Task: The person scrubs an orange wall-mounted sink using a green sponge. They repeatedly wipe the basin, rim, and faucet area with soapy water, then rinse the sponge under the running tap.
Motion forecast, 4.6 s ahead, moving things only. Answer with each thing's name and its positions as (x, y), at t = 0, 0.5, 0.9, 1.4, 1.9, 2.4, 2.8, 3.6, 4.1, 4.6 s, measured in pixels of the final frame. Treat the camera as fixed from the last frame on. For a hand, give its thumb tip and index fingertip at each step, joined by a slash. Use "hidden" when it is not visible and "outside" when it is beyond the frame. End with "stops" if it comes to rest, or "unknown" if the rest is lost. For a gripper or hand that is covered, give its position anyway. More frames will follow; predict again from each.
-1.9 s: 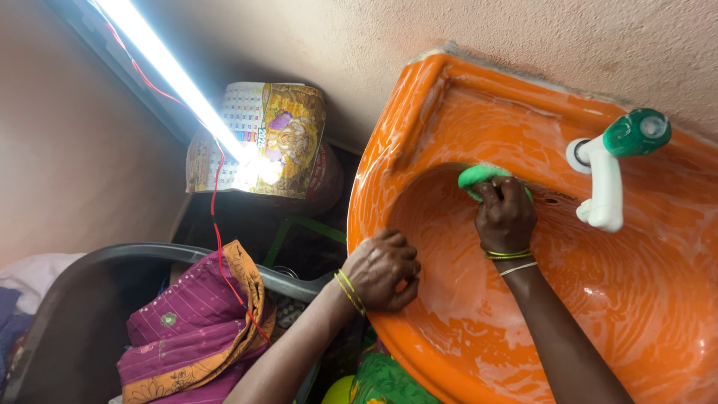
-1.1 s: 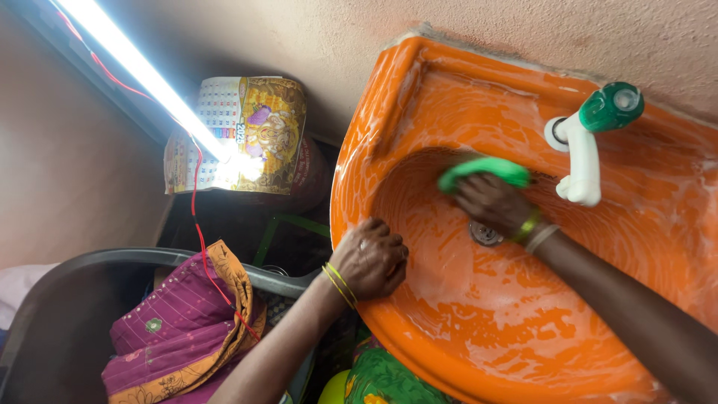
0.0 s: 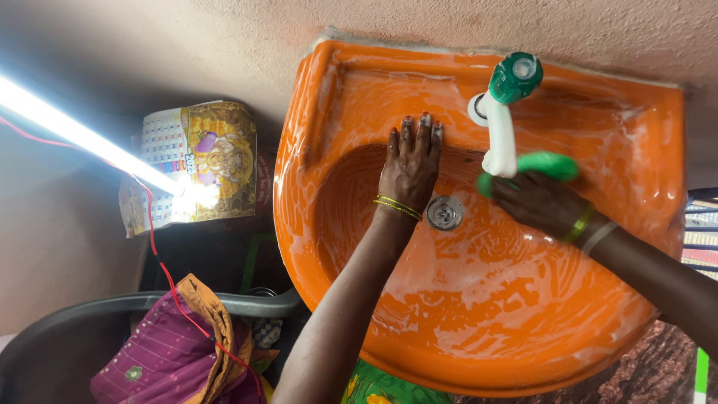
green sponge: (532, 167) (472, 173) (457, 185) (464, 197) (468, 245) (473, 218) (466, 208) (449, 185) (421, 241) (450, 275)
left hand: (425, 160)/(437, 121) (424, 151)/(434, 119) (426, 152)/(435, 119) (426, 152)/(435, 118) (424, 149)/(432, 117) (424, 150)/(433, 117) (424, 152)/(432, 119) (424, 146)/(433, 116) (421, 146)/(432, 115) (437, 273)/(436, 239)
right hand: (519, 201)/(497, 188) (466, 208)/(451, 191) (433, 210)/(425, 197) (442, 210)/(440, 200) (493, 251)/(463, 243) (484, 237)/(472, 224) (403, 212)/(405, 199) (414, 210)/(405, 196) (412, 217)/(411, 212) (451, 263)/(461, 258)

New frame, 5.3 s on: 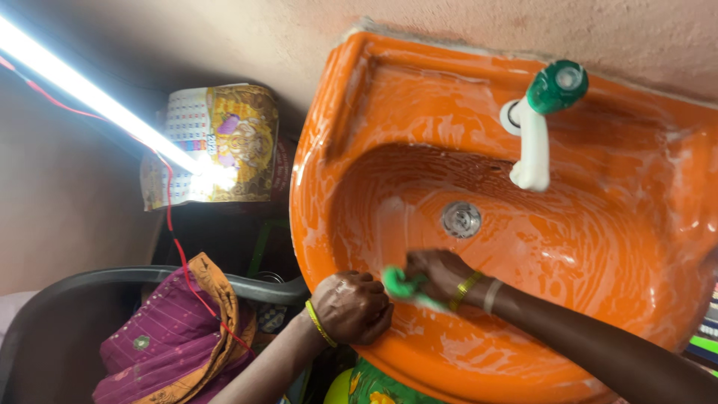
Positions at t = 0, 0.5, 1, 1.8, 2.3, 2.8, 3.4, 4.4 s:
green sponge: (402, 284) (393, 269) (395, 221) (375, 222) (431, 189) (407, 218) (381, 268) (375, 251)
left hand: (388, 309)/(369, 314) (382, 305)/(365, 307) (380, 304)/(363, 307) (382, 298)/(364, 304) stops
right hand: (415, 285)/(409, 282) (411, 260)/(397, 255) (414, 226)/(394, 220) (387, 239)/(383, 222) (429, 212)/(418, 201) (414, 232)/(408, 226) (394, 275)/(389, 257) (382, 263)/(374, 242)

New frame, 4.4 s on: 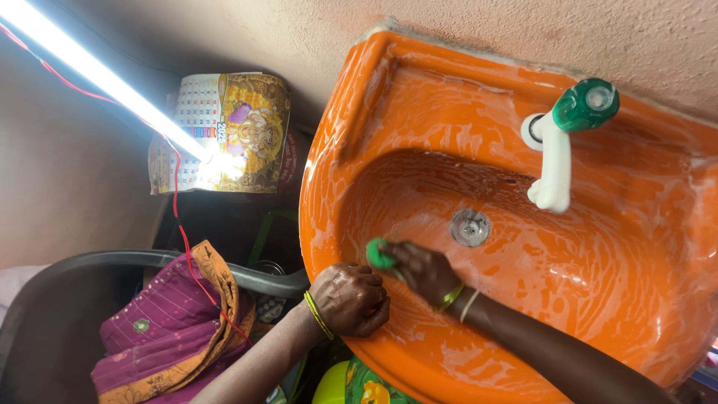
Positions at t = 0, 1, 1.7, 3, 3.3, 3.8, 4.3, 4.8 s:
green sponge: (381, 254) (381, 228) (412, 218) (455, 274) (479, 290) (525, 298) (544, 305) (573, 362)
left hand: (384, 304)/(367, 307) (385, 303)/(368, 306) (384, 302)/(365, 306) (385, 305)/(367, 310) (401, 305)/(383, 307) (475, 379)/(451, 349) outside/(477, 343) outside/(446, 338)
right hand: (387, 266)/(381, 245) (396, 240)/(392, 236) (425, 223)/(409, 220) (477, 278)/(460, 274) (498, 295)/(485, 292) (529, 308)/(546, 310) (567, 317)/(560, 313) (559, 349)/(560, 341)

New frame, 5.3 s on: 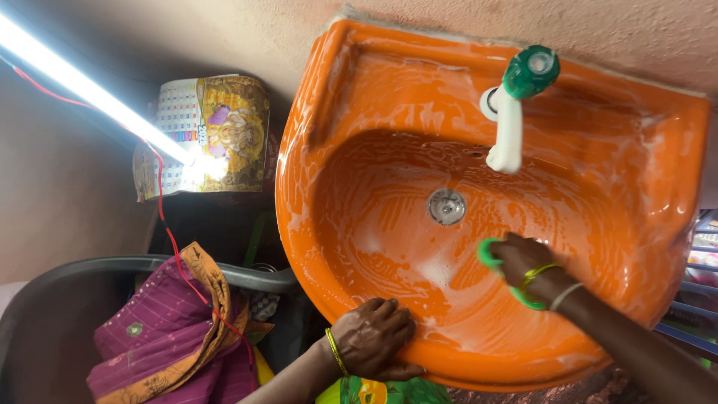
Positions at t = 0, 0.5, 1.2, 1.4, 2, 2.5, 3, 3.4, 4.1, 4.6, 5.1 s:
green sponge: (503, 269) (494, 310) (439, 277) (380, 265) (429, 312) (487, 304) (590, 228) (592, 243) (646, 297) (690, 251) (708, 213)
left hand: (419, 374)/(404, 330) (414, 371)/(407, 329) (405, 353)/(391, 341) (402, 350)/(389, 339) (409, 354)/(415, 329) (423, 363)/(418, 304) outside/(515, 334) (545, 390)/(532, 323) (612, 361)/(604, 298) (618, 353)/(605, 287) (619, 356)/(608, 288)
right hand: (490, 266)/(489, 256) (507, 310)/(499, 308) (448, 270)/(440, 267) (388, 264)/(384, 255) (436, 302)/(424, 297) (487, 308)/(499, 314) (566, 243)/(566, 238) (574, 260)/(574, 253) (649, 307)/(648, 283) (685, 265)/(695, 250) (708, 228)/outside

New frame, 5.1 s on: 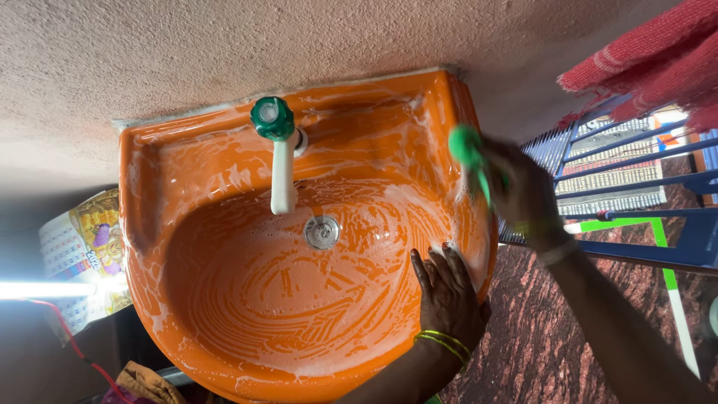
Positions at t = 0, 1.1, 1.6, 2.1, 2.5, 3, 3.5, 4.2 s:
green sponge: (472, 157) (440, 105) (422, 114) (416, 111) (411, 115) (452, 136) (442, 120) (446, 103)
left hand: (485, 305)/(450, 251) (391, 156)/(394, 135) (388, 151)/(387, 137) (385, 150)/(388, 127) (388, 152)/(391, 131) (386, 152)/(387, 121) (388, 149)/(385, 122) (390, 153)/(393, 120)
right hand: (479, 169)/(475, 147) (454, 113)/(438, 99) (425, 140)/(424, 121) (412, 135)/(417, 119) (418, 136)/(413, 114) (457, 164)/(446, 137) (457, 145)/(439, 128) (461, 116)/(447, 100)

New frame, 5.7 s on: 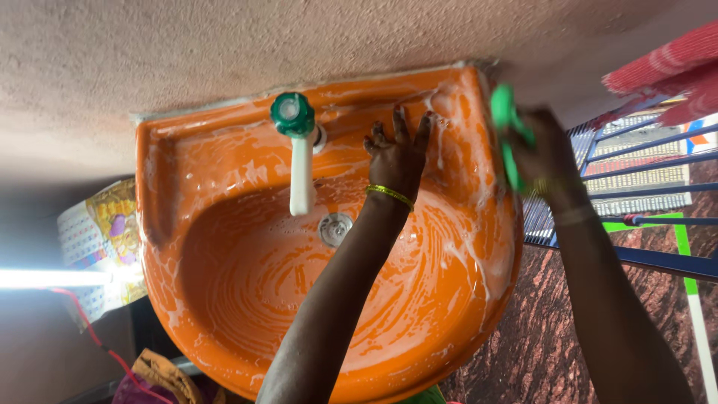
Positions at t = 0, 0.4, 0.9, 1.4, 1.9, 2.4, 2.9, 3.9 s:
green sponge: (508, 132) (507, 157) (457, 97) (431, 102) (409, 140) (334, 128) (344, 141) (381, 129)
left hand: (409, 148)/(426, 113) (406, 150)/(424, 113) (407, 155)/(422, 118) (343, 185)/(346, 156) (338, 183)/(342, 156) (325, 195)/(333, 169) (303, 188)/(286, 159) (306, 192)/(291, 161)
right hand: (502, 133)/(508, 113) (504, 157)/(510, 142) (464, 115)/(459, 98) (413, 119)/(415, 106) (416, 165)/(417, 145) (347, 156)/(337, 137) (357, 165)/(349, 141) (391, 147)/(385, 125)

